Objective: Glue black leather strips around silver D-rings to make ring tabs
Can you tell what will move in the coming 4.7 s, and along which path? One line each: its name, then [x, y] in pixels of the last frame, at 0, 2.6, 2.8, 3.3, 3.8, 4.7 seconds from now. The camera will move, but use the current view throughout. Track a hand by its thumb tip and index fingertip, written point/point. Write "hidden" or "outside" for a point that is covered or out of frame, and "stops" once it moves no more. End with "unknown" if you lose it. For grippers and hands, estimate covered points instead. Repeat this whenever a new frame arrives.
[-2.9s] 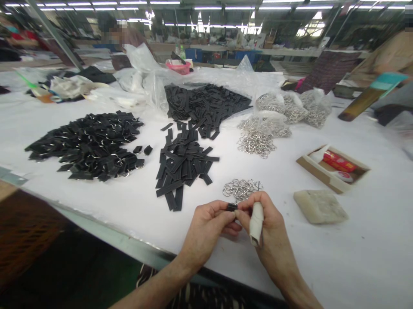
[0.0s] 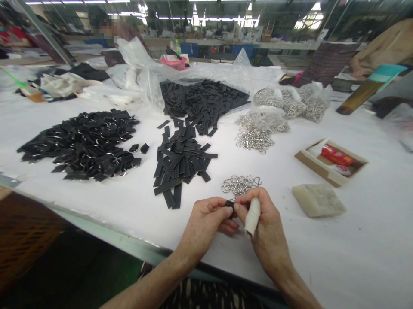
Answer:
awl-like glue applicator with white wrapped handle: [253, 216] outside [358, 229] [322, 222] [310, 218] [342, 220]
folded black leather tab with D-ring: [230, 205] hidden [251, 219] [246, 216] [247, 217] [240, 220]
right hand: [238, 201]/[243, 205] [364, 203]/[368, 218] [319, 210]/[326, 227] [283, 207]/[289, 222] [273, 207]/[280, 221] [294, 203]/[301, 217]

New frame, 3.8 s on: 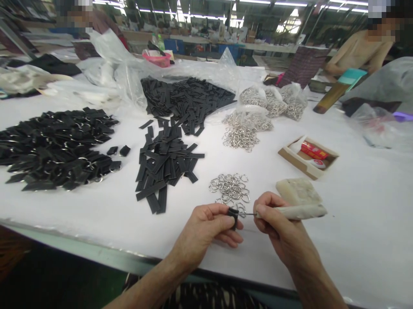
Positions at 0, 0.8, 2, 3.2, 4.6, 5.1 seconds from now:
awl-like glue applicator with white wrapped handle: [289, 213] [315, 213] [264, 229] [248, 220] [239, 251] [232, 253]
folded black leather tab with D-ring: [233, 217] [225, 220] [44, 179] hidden hidden hidden
black leather strip: [152, 190] [152, 190] [152, 190] [167, 189] [219, 221] [216, 212]
silver D-ring: hidden hidden hidden [239, 212] [221, 214] [216, 207]
left hand: [239, 219]/[242, 224] [231, 218]/[232, 226] [66, 178]/[51, 166] [171, 194]/[168, 195] [225, 220]/[228, 206] [220, 213]/[222, 204]
right hand: [256, 205]/[263, 218] [275, 200]/[281, 213] [246, 217]/[247, 206] [252, 211]/[244, 205] [237, 232]/[229, 235] [231, 230]/[218, 237]

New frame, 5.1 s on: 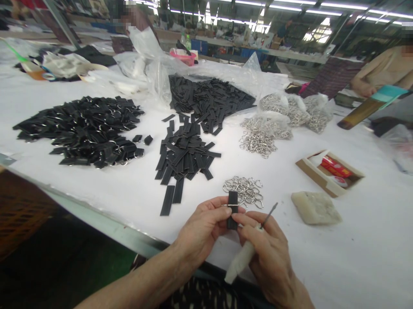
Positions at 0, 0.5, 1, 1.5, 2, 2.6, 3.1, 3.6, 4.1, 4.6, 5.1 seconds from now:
awl-like glue applicator with white wrapped handle: [247, 252] [260, 247] [253, 234] [250, 232] [251, 231] [251, 225] [249, 225] [248, 224] [336, 243] outside [412, 268]
black leather strip: [232, 210] [233, 206] [233, 206] [232, 208] [234, 209] [231, 208] [230, 206] [230, 206] [232, 209] [241, 209] [242, 208]
silver D-ring: [233, 205] [237, 212] [234, 207] [233, 203] [234, 202] [233, 202] [232, 201] [233, 201] [235, 200] [245, 199] [246, 199]
left hand: [238, 211]/[239, 203] [238, 209]/[234, 208] [241, 216]/[243, 211] [237, 213]/[241, 214] [235, 212]/[240, 218] [237, 213]/[245, 213] [239, 212]/[243, 216] [238, 211]/[243, 215] [239, 208]/[240, 214] [250, 208]/[250, 215] [250, 207]/[250, 213]
right hand: [246, 230]/[233, 234] [245, 222]/[248, 222] [241, 215]/[245, 214] [239, 214]/[244, 213] [241, 214]/[245, 215] [239, 211]/[243, 211] [237, 208]/[242, 212] [237, 208]/[242, 212] [295, 215]/[288, 213] [351, 221]/[351, 228] [347, 224]/[347, 229]

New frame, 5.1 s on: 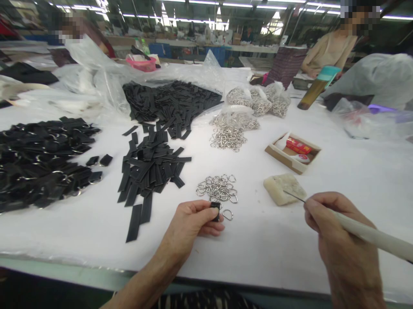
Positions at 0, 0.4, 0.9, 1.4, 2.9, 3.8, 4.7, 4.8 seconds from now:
awl-like glue applicator with white wrapped handle: [358, 229] [365, 213] [339, 197] [333, 198] [287, 209] [317, 238] [270, 230] [264, 237]
black leather strip: [215, 211] [217, 207] [233, 212] [233, 215] [231, 219] [226, 226] [42, 201] [33, 200]
silver D-ring: [216, 201] hidden hidden hidden hidden [227, 214] [57, 199] hidden
left hand: [221, 208]/[222, 215] [226, 208]/[224, 211] [241, 211]/[241, 217] [240, 214]/[241, 221] [238, 221]/[240, 229] [233, 224]/[235, 234] [67, 198]/[62, 192] [69, 199]/[63, 190]
right hand: [306, 202]/[309, 206] [318, 188]/[320, 206] [307, 181]/[311, 196] [303, 183]/[308, 197] [253, 202]/[260, 219] [262, 217]/[269, 215] [246, 220]/[245, 210] [245, 220]/[244, 211]

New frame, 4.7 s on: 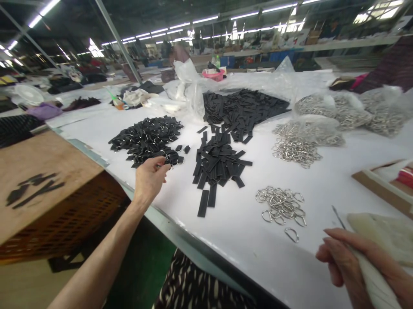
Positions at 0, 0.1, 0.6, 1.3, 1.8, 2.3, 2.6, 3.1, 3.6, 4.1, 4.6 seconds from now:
awl-like glue applicator with white wrapped handle: [368, 270] [353, 275] [306, 262] [291, 254] [315, 263] [298, 261] [298, 269] [301, 275] [315, 282] [315, 256] [312, 252]
black leather strip: [203, 203] [203, 203] [209, 198] [230, 209] [278, 237] [283, 237] [282, 238] [276, 223] stops
silver D-ring: [292, 234] [292, 234] [294, 231] [296, 227] [299, 224] [293, 224] [286, 227] [277, 217] [285, 227] [283, 222] [281, 216]
black leather strip: [212, 195] [212, 195] [220, 199] stops
left hand: [172, 167]/[168, 162] [173, 168]/[169, 161] [207, 200]/[205, 198] [236, 209]/[232, 222] [288, 241]/[296, 251] [283, 243]/[291, 259] [285, 243]/[286, 215] [284, 227]/[290, 220] [287, 225]/[283, 229] [294, 234]/[302, 231] [286, 228]/[296, 234]
right hand: [326, 243]/[323, 232] [322, 244]/[319, 233] [301, 241]/[290, 230] [304, 242]/[287, 233] [310, 238]/[301, 224] [304, 241]/[293, 229] [301, 247]/[290, 241] [299, 250]/[286, 254] [291, 246]/[288, 242] [290, 231]/[298, 234] [290, 227]/[297, 229]

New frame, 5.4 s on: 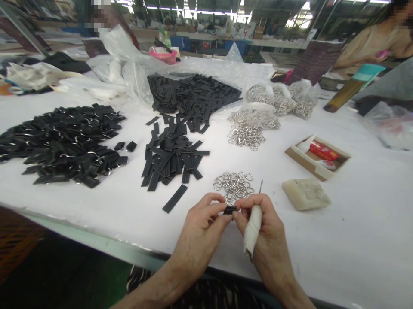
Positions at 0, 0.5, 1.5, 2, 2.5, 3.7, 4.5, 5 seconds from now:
awl-like glue applicator with white wrapped handle: [253, 227] [251, 221] [250, 219] [251, 220] [251, 229] [397, 232] [354, 202] [391, 224]
black leather strip: [230, 209] [229, 207] [227, 205] [227, 206] [218, 209] [239, 206] [254, 212] [251, 211]
left hand: [234, 214]/[242, 219] [236, 212]/[245, 212] [235, 209]/[239, 214] [235, 209]/[238, 218] [224, 206]/[226, 212] [249, 205]/[247, 214] [264, 212]/[263, 221] [257, 210]/[259, 220]
right hand: [237, 210]/[242, 210] [237, 207]/[243, 207] [236, 210]/[241, 210] [235, 207]/[242, 211] [231, 212]/[238, 214] [346, 197]/[342, 214] [325, 187]/[330, 202] [342, 196]/[341, 214]

